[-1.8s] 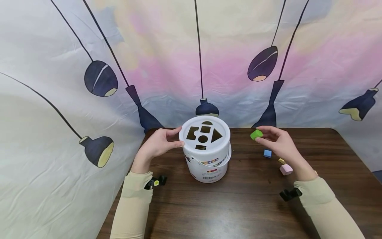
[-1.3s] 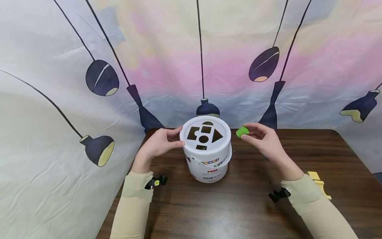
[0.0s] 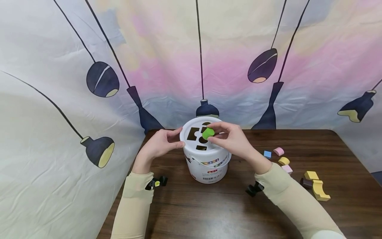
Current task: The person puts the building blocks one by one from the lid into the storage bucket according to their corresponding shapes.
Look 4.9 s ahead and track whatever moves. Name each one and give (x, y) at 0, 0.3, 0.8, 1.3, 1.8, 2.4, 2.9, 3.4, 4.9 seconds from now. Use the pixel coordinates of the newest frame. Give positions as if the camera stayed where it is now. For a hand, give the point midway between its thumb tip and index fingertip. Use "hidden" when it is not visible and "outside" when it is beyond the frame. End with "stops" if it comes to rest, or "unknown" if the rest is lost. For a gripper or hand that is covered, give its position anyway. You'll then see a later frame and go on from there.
right hand: (203, 133) (199, 133) (197, 137) (197, 138) (198, 139) (212, 138) (262, 146) (298, 169) (317, 189)

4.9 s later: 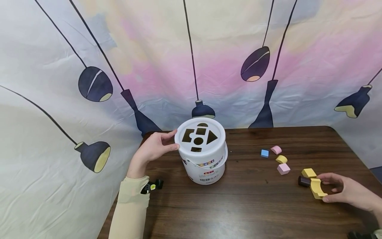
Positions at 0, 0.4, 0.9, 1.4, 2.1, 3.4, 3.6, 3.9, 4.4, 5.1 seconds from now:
yellow arch block: (317, 189) (319, 187) (318, 167) (285, 150) (233, 128) (185, 132) (184, 133) (186, 133) hidden hidden
right hand: (315, 188) (317, 183) (313, 164) (282, 147) (232, 126) (184, 132) (183, 132) (183, 133) (184, 134) (195, 123)

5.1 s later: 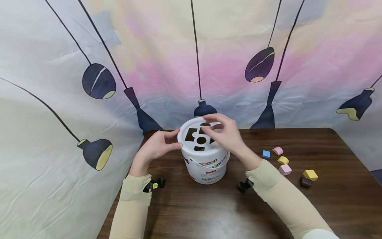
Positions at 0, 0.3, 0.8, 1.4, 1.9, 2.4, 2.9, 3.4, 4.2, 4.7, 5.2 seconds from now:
pink cube block: (285, 170) (285, 170) (285, 170) (285, 169) (286, 169) (285, 169) (284, 169) (278, 164) (250, 134) (222, 129) (208, 127)
right hand: (199, 123) (234, 122) (269, 148) (282, 171) (283, 170) (284, 170) (282, 171) (276, 165) (249, 136) (219, 130) (206, 129)

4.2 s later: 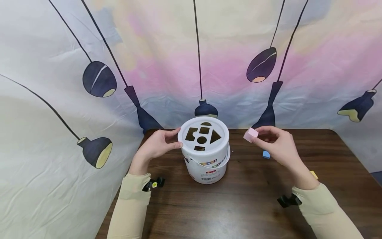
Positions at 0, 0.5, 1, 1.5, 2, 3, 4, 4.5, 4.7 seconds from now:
pink cube block: (251, 135) (223, 129) (210, 127) (205, 126) (204, 127) hidden hidden hidden hidden
right hand: (249, 136) (220, 130) (206, 129) (201, 128) (201, 128) (202, 129) (260, 139) (291, 158) (300, 164)

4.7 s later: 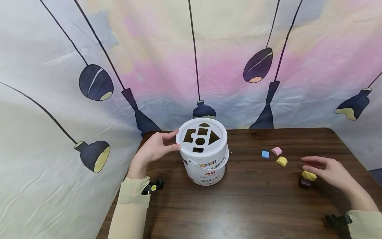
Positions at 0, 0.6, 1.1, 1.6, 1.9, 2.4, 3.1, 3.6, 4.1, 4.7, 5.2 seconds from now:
yellow cube block: (309, 176) (309, 175) (310, 175) (310, 172) (307, 164) (292, 154) (262, 141) (237, 137) (214, 135) (204, 129) (202, 129)
right hand: (298, 163) (308, 173) (309, 174) (308, 172) (306, 165) (293, 155) (263, 143) (237, 138) (213, 135) (203, 128) (200, 129)

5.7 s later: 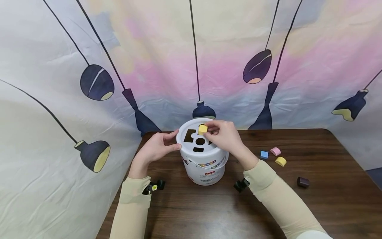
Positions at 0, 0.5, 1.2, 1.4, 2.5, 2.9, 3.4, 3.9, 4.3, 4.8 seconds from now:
dark brown block: (303, 182) (303, 182) (303, 182) (303, 182) (303, 182) (304, 183) (303, 183) (303, 182) (304, 180) (296, 173)
right hand: (200, 130) (201, 126) (211, 127) (229, 128) (299, 172) (299, 179) (300, 181) (300, 181) (299, 180) (292, 173)

